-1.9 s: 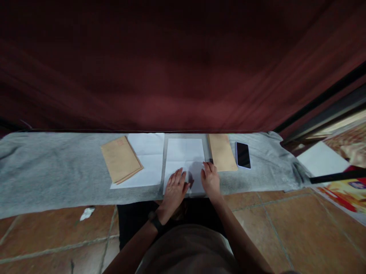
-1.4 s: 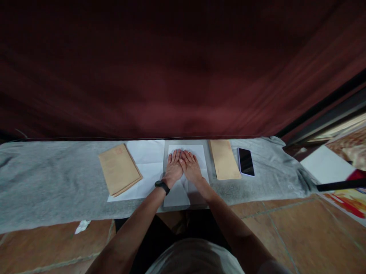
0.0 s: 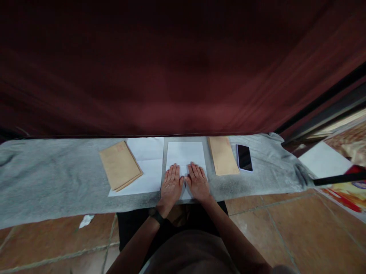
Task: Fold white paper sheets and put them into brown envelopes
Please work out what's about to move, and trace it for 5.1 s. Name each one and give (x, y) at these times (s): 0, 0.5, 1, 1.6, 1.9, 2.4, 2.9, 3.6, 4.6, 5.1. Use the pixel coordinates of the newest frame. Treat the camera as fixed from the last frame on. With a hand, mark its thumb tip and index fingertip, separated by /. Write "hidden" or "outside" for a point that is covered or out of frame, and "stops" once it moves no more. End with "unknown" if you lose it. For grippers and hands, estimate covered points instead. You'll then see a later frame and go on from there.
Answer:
left hand: (181, 179)/(178, 167) (183, 192)/(186, 179) (180, 191)/(174, 178) (189, 190)/(187, 176) (190, 188)/(187, 174) (190, 184)/(188, 172) (191, 186)/(187, 172) (191, 172)/(191, 161) (184, 152)/(182, 144) (175, 154)/(173, 148)
right hand: (187, 178)/(189, 166) (188, 187)/(187, 176) (198, 186)/(199, 174) (193, 185)/(192, 174) (193, 180)/(192, 170) (191, 175)/(190, 165) (195, 175)/(194, 165) (194, 175)/(194, 165) (194, 175)/(193, 164) (195, 172)/(195, 162)

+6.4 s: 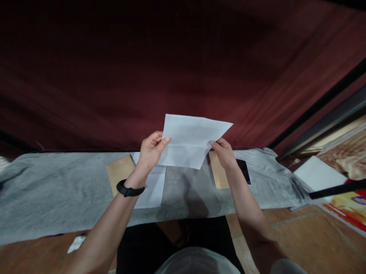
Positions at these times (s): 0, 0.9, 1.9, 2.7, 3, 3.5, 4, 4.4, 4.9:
white paper sheet: (190, 142) (190, 195) (189, 196) (189, 191) (191, 197) (189, 182) (192, 182) (189, 187) (189, 180)
left hand: (171, 140)/(168, 141) (165, 214)/(179, 205) (170, 214)/(175, 210) (171, 212)/(178, 208) (165, 218)/(177, 215) (167, 197)/(175, 192) (168, 205)/(178, 199) (165, 210)/(179, 202) (172, 194)/(173, 197)
right hand: (210, 143)/(209, 141) (211, 212)/(202, 202) (210, 214)/(203, 205) (207, 205)/(201, 199) (213, 213)/(204, 210) (210, 193)/(205, 186) (211, 201)/(207, 193) (213, 210)/(202, 202) (207, 192)/(206, 193)

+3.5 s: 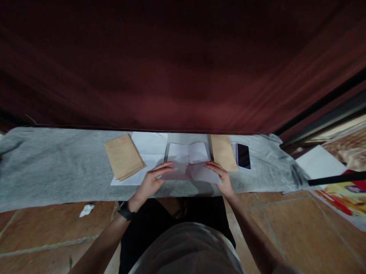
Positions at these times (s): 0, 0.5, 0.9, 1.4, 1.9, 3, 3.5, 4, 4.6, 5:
white paper sheet: (189, 163) (192, 164) (188, 168) (189, 161) (188, 158) (190, 161) (189, 163) (190, 167) (192, 158) (193, 155)
left hand: (166, 177)/(174, 172) (167, 184)/(177, 179) (163, 187)/(178, 181) (171, 174)/(171, 177) (175, 174)/(176, 172) (176, 175)/(178, 174) (175, 177)/(177, 174) (171, 174)/(172, 173) (172, 166)/(170, 170) (173, 164)/(171, 167)
right hand: (210, 175)/(205, 168) (210, 182)/(206, 174) (210, 190)/(200, 182) (206, 174)/(205, 174) (205, 167)/(205, 169) (205, 175)/(203, 174) (204, 173)/(202, 171) (215, 171)/(212, 170) (212, 147)/(211, 146) (214, 145)/(213, 144)

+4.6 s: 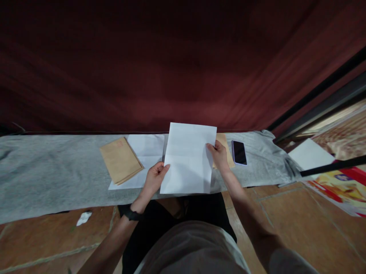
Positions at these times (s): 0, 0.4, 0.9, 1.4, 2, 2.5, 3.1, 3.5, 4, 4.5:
white paper sheet: (189, 158) (190, 154) (185, 156) (190, 169) (187, 173) (186, 162) (186, 160) stops
left hand: (170, 166)/(168, 171) (171, 164)/(169, 167) (164, 162)/(171, 158) (165, 191)/(178, 185) (170, 193)/(183, 187) (173, 166)/(172, 169) (172, 161)/(168, 163) (172, 158)/(168, 160) (173, 156)/(169, 157) (173, 155)/(169, 157)
right hand: (208, 145)/(207, 144) (210, 143)/(209, 142) (207, 163)/(206, 162) (209, 184)/(199, 184) (205, 192)/(196, 186) (200, 167)/(203, 165) (200, 161)/(204, 157) (199, 161)/(203, 157) (193, 170)/(197, 160) (187, 165)/(189, 155)

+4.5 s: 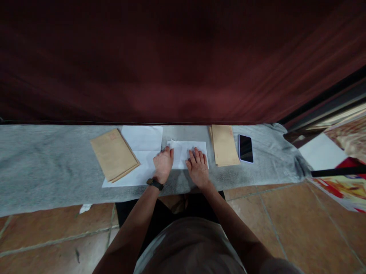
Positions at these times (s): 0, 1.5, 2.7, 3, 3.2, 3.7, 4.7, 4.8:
left hand: (172, 151)/(168, 152) (186, 163)/(185, 151) (183, 164)/(178, 152) (193, 157)/(191, 147) (194, 152)/(191, 142) (183, 154)/(177, 143) (184, 164)/(188, 155) (184, 163)/(188, 155)
right hand: (187, 162)/(190, 151) (190, 163)/(190, 152) (193, 153)/(195, 143) (195, 154)/(195, 144) (195, 154)/(195, 144) (193, 153)/(195, 144) (183, 156)/(184, 146) (184, 156)/(185, 146)

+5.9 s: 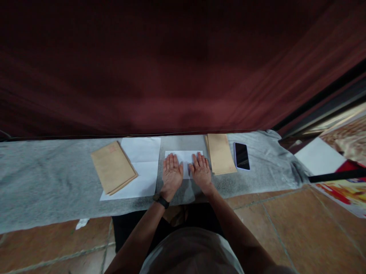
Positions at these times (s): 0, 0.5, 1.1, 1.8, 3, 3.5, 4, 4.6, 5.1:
left hand: (181, 166)/(176, 156) (180, 162)/(175, 152) (184, 174)/(184, 163) (184, 175)/(182, 164) (180, 184)/(180, 175) (187, 190)/(184, 180) (188, 191)/(189, 178) stops
right hand: (191, 166)/(194, 155) (191, 165)/(194, 155) (191, 166)/(194, 156) (189, 153)/(189, 149) (197, 171)/(196, 170) (173, 176)/(168, 171) (172, 160)/(167, 153) (184, 173)/(181, 164) (189, 181)/(188, 169)

